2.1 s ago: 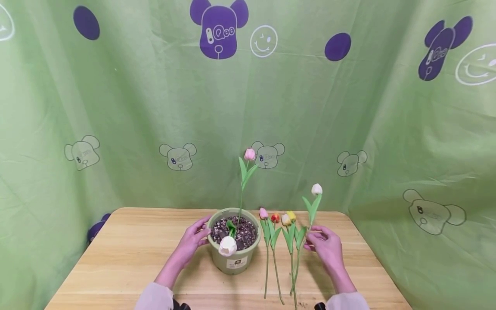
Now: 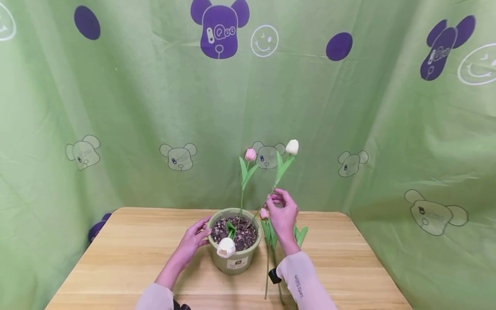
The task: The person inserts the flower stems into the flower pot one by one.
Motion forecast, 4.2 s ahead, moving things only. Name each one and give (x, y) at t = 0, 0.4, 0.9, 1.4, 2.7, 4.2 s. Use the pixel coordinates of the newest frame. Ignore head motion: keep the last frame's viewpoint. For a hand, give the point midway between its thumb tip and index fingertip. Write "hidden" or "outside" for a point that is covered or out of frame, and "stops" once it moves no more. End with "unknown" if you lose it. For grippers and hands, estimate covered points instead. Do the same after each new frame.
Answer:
white tulip: (275, 185) (270, 186) (264, 189) (262, 192) (263, 196) (269, 197)
right hand: (281, 194) (278, 195) (272, 198) (270, 203) (269, 206) (297, 219)

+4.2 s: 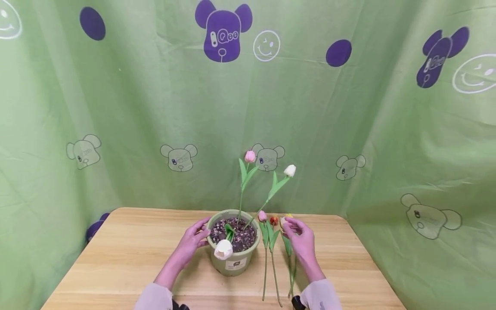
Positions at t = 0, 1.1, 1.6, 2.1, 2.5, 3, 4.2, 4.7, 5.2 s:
yellow tulip: (295, 253) (295, 253) (297, 252) (297, 253) (302, 253) (303, 253) (312, 232) (312, 224) (306, 214)
right hand: (295, 221) (312, 254) (308, 254) (309, 256) (313, 256) (313, 256) (318, 238) (318, 229) (310, 222)

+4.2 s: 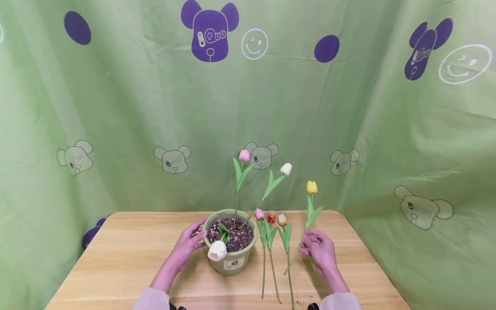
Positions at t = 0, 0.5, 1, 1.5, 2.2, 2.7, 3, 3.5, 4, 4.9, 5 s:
yellow tulip: (307, 228) (307, 221) (300, 211) (296, 205) (285, 199) (277, 198) (273, 199) (270, 199) (264, 199) (259, 201) (260, 201)
right hand: (315, 234) (314, 225) (306, 218) (302, 210) (291, 205) (282, 204) (279, 207) (275, 207) (269, 209) (265, 213) (264, 214)

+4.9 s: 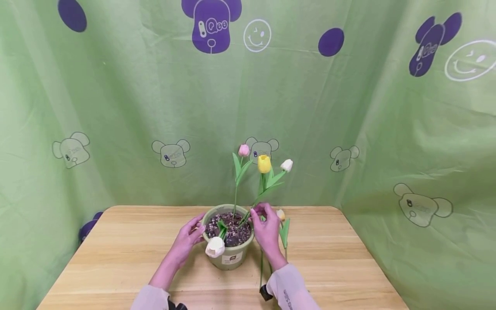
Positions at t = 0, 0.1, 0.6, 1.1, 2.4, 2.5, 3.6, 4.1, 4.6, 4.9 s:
right hand: (264, 209) (264, 210) (260, 212) (258, 212) (259, 211) (259, 211) (271, 213) (287, 217) (300, 228) (301, 240)

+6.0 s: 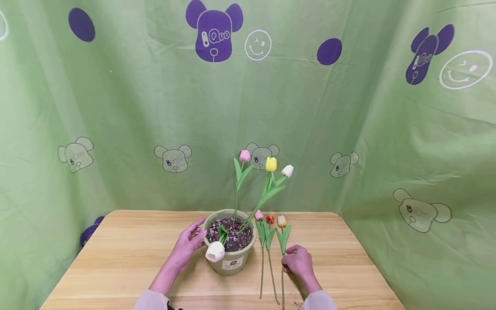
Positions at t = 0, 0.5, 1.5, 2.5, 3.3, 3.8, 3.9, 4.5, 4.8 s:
pale peach tulip: (283, 254) (283, 254) (290, 228) (294, 201) (281, 204) (276, 203) (274, 203) (270, 207) (269, 208)
right hand: (296, 255) (297, 256) (301, 230) (303, 203) (288, 207) (280, 209) (278, 209) (273, 215) (271, 217)

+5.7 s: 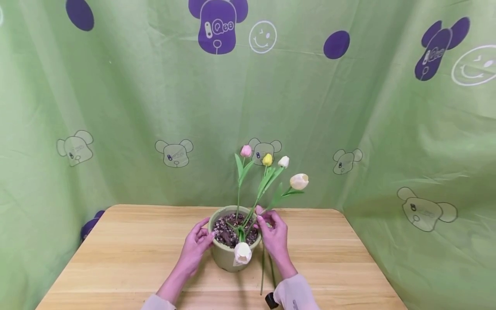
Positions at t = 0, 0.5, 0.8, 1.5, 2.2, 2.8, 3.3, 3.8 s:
pale peach tulip: (270, 206) (268, 207) (268, 206) (276, 211) (280, 215) stops
right hand: (270, 216) (269, 217) (269, 217) (275, 217) (279, 220) (284, 225) (287, 243) (282, 247)

